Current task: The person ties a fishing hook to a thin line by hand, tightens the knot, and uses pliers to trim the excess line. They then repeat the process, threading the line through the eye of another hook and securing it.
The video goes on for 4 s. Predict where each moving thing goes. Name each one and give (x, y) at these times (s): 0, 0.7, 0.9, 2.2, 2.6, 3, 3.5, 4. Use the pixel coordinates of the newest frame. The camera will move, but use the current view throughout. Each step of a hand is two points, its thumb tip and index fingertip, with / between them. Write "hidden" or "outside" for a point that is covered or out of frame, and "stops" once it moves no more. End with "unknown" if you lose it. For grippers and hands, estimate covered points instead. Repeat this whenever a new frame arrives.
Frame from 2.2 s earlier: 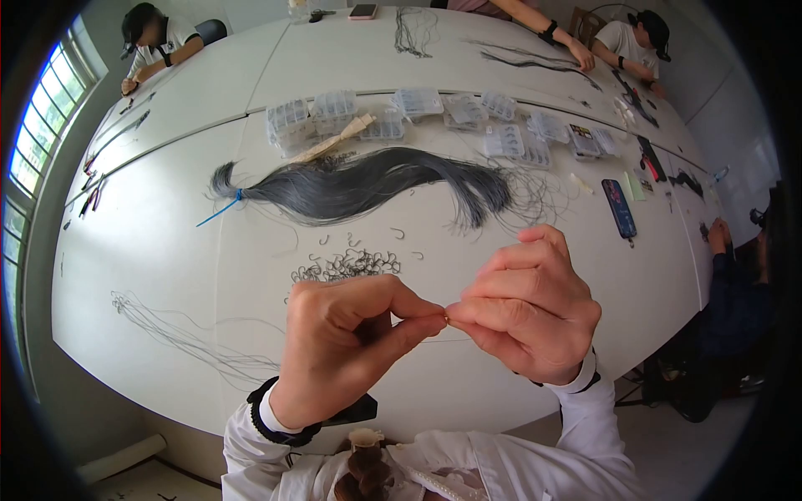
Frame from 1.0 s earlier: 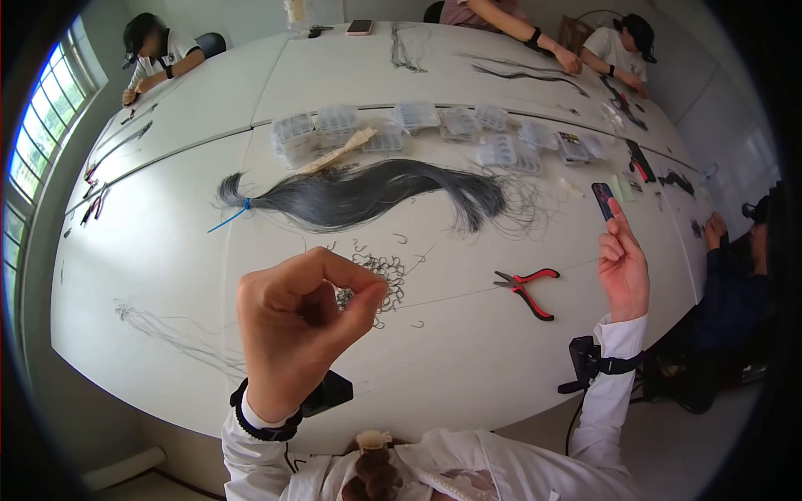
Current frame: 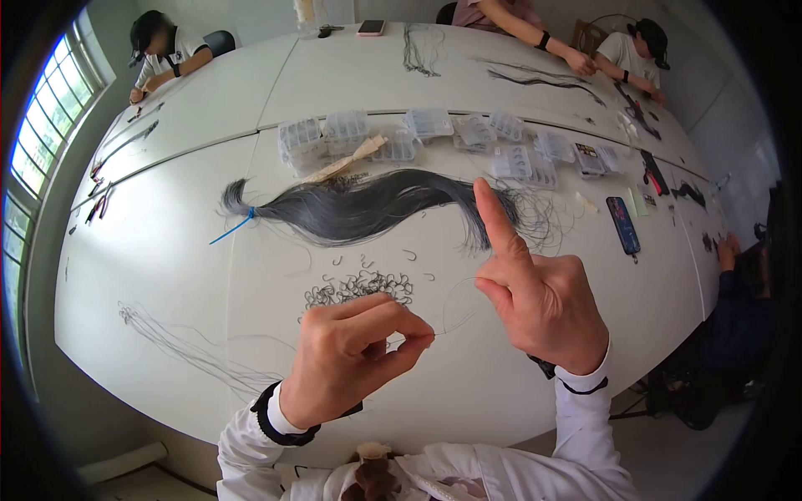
thin gray fishing line: (456, 321) (443, 322) (437, 327) (426, 325) (429, 325) stops
left hand: (414, 341)/(418, 337) (409, 338)/(408, 330) (410, 339)/(409, 333) (404, 334)/(410, 320) (427, 336)/(416, 325) (416, 336)/(410, 328) (404, 338)/(405, 331) (408, 342)/(405, 332)
right hand: (490, 276)/(482, 191) (469, 320)/(460, 291) (467, 333)/(450, 309) (430, 330)/(430, 323) (430, 322)/(436, 325) (431, 323)/(436, 322) (432, 325)/(429, 317) (440, 330)/(441, 319)

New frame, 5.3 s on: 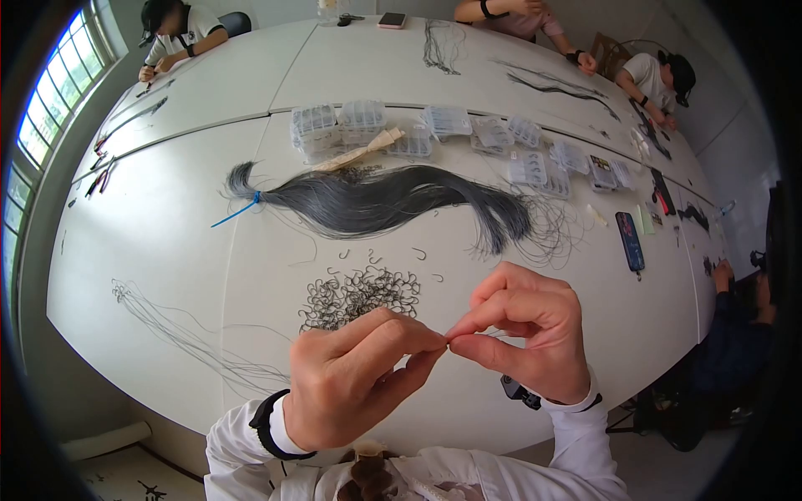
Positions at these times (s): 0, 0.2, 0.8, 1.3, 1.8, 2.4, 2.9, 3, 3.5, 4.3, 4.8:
small metal fishing hook: (447, 344) (447, 340) (445, 336) (442, 336) (442, 338) (448, 338) (447, 337) (445, 335) (439, 334) (440, 340) (421, 319)
thin gray fishing line: (482, 333) (482, 332) (486, 326) (450, 333) (449, 335) (451, 335) (449, 334) (448, 333) (471, 330) (460, 336) (424, 348)
left hand: (427, 348)/(431, 345) (431, 347)/(432, 342) (422, 345)/(425, 342) (422, 345)/(421, 336) (422, 347)/(422, 338) (428, 347)/(424, 342) (428, 349)/(422, 342) (426, 345)/(422, 340) (413, 342)/(414, 338) (423, 341)/(414, 336) (397, 326)/(401, 319)
right hand: (451, 351)/(455, 333) (450, 342)/(455, 333) (450, 334)/(459, 330) (455, 337)/(456, 321) (459, 340)/(457, 326) (451, 336)/(460, 333) unknown

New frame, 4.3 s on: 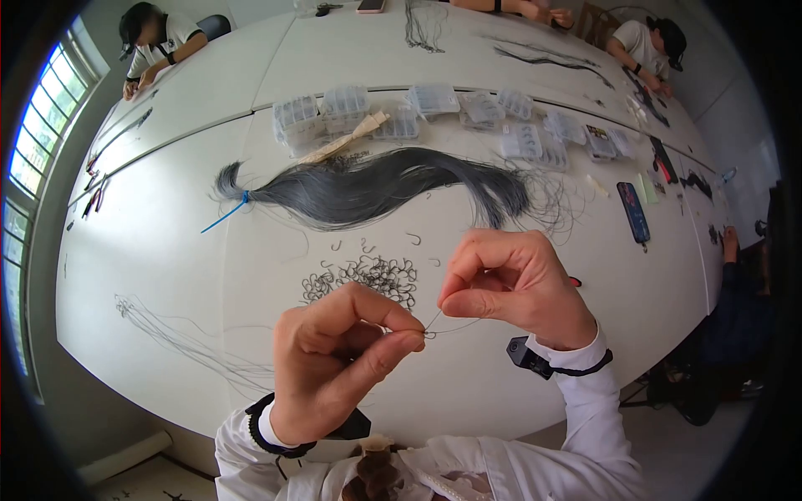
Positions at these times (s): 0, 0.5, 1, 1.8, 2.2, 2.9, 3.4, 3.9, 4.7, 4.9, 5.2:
small metal fishing hook: (429, 334) (407, 313) (452, 343) (433, 336) (438, 339) (428, 331) (429, 325) (437, 329) (410, 314) stops
thin gray fishing line: (451, 328) (412, 344) (465, 334) (435, 326) (436, 326) (435, 327) (461, 321) (467, 324) (441, 302) stops
left hand: (410, 337)/(400, 332) (383, 322)/(384, 315) (428, 346)/(438, 337) (406, 337)/(421, 333) (422, 336)/(420, 331) (408, 329)/(409, 324) (414, 327)/(410, 318) (416, 341)/(416, 332) (391, 325)/(383, 318) (398, 320)/(384, 316) (396, 318)/(385, 316)
right hand: (443, 309)/(449, 302) (434, 378)/(439, 367) (480, 323)/(492, 304) (416, 328)/(422, 321) (411, 338)/(412, 325) (446, 340)/(446, 321) (440, 330)/(441, 318) (449, 325)/(454, 318) (427, 340)/(434, 275) (396, 357)/(391, 311) (400, 355)/(393, 338)

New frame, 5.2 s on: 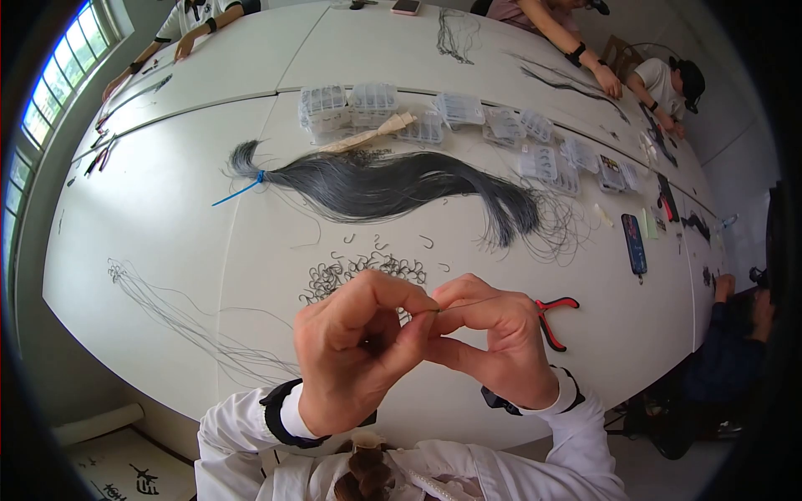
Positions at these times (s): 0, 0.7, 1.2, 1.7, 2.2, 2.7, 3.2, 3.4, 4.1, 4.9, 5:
small metal fishing hook: (436, 311) (442, 311) (467, 339) (470, 344) (458, 332) (451, 321) (462, 333) (466, 340) (447, 325) (462, 342) (462, 346)
thin gray fishing line: (465, 303) (447, 326) (476, 333) (471, 334) (464, 339) (448, 338) (471, 340) (474, 337) (445, 333) (467, 341) (466, 336)
left hand: (421, 315)/(414, 311) (419, 322)/(423, 313) (438, 346)/(440, 346) (444, 350)/(446, 350) (427, 339)/(439, 336) (426, 329)/(436, 319) (427, 340)/(438, 338) (432, 347)/(441, 344) (420, 327)/(425, 332) (425, 345)/(435, 348) (430, 349)/(436, 352)
right hand: (418, 353)/(415, 334) (459, 352)/(464, 349) (496, 338)/(497, 313) (477, 318)/(481, 308) (449, 342)/(456, 332) (446, 362)/(456, 350) (497, 346)/(493, 344) (495, 351)/(496, 327) (444, 346)/(448, 333) (478, 341)/(481, 329) (475, 334)/(482, 319)

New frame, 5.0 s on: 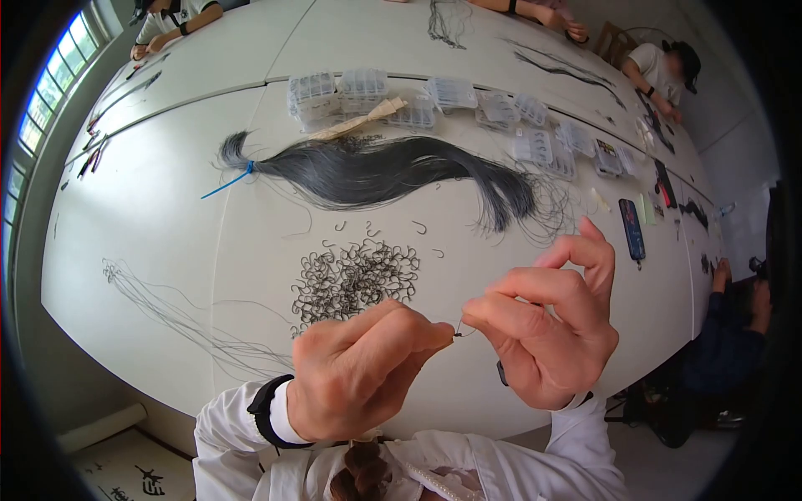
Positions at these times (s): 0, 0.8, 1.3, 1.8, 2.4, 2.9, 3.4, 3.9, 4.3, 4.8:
small metal fishing hook: (456, 334) (430, 302) (445, 315) (454, 329) (431, 301) (449, 321) (452, 324) (434, 299) (440, 310) (456, 327)
thin gray fishing line: (460, 324) (434, 314) (449, 322) (458, 320) (427, 314) (450, 326) (460, 326) (431, 308) (438, 320) (461, 324)
left hand: (422, 338)/(428, 341) (403, 302)/(406, 307) (409, 320)/(415, 326) (420, 333)/(425, 337) (403, 306)/(405, 312) (411, 329)/(419, 329) (418, 328)/(420, 329) (405, 305)/(409, 309) (398, 322)/(417, 310) (420, 332)/(424, 331)
right hand: (469, 322)/(476, 306) (425, 329)/(435, 322) (469, 340)/(465, 331) (466, 310)/(467, 288) (442, 332)/(437, 323) (468, 325)/(464, 320) (457, 305)/(461, 292) (430, 321)/(439, 311) (459, 344)/(453, 334) (467, 308)/(473, 303)

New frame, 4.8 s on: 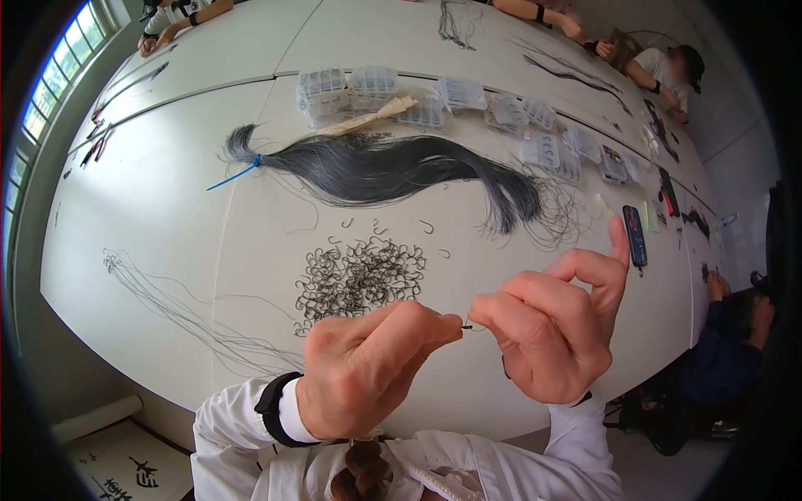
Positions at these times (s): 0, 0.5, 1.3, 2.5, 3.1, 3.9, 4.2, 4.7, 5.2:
small metal fishing hook: (466, 327) (454, 309) (451, 308) (460, 325) (427, 266) (358, 206) (390, 229) (449, 288) (444, 293)
thin gray fishing line: (471, 324) (453, 305) (455, 318) hidden (429, 294) (320, 389) (341, 347) (405, 354) (423, 300)
left hand: (430, 332)/(435, 331) (419, 308)/(430, 314) (418, 315)/(426, 314) (421, 330)/(436, 330) (407, 274)/(403, 271) (342, 193)/(348, 204) (379, 220)/(374, 238) (438, 287)/(428, 298) (440, 292)/(430, 299)
right hand: (478, 308)/(485, 303) (448, 311)/(459, 295) (462, 344)/(460, 325) (453, 315)/(462, 307) (411, 346)/(423, 338) (374, 487)/(337, 479) (400, 432)/(382, 414) (457, 293)/(473, 288) (460, 288)/(473, 293)

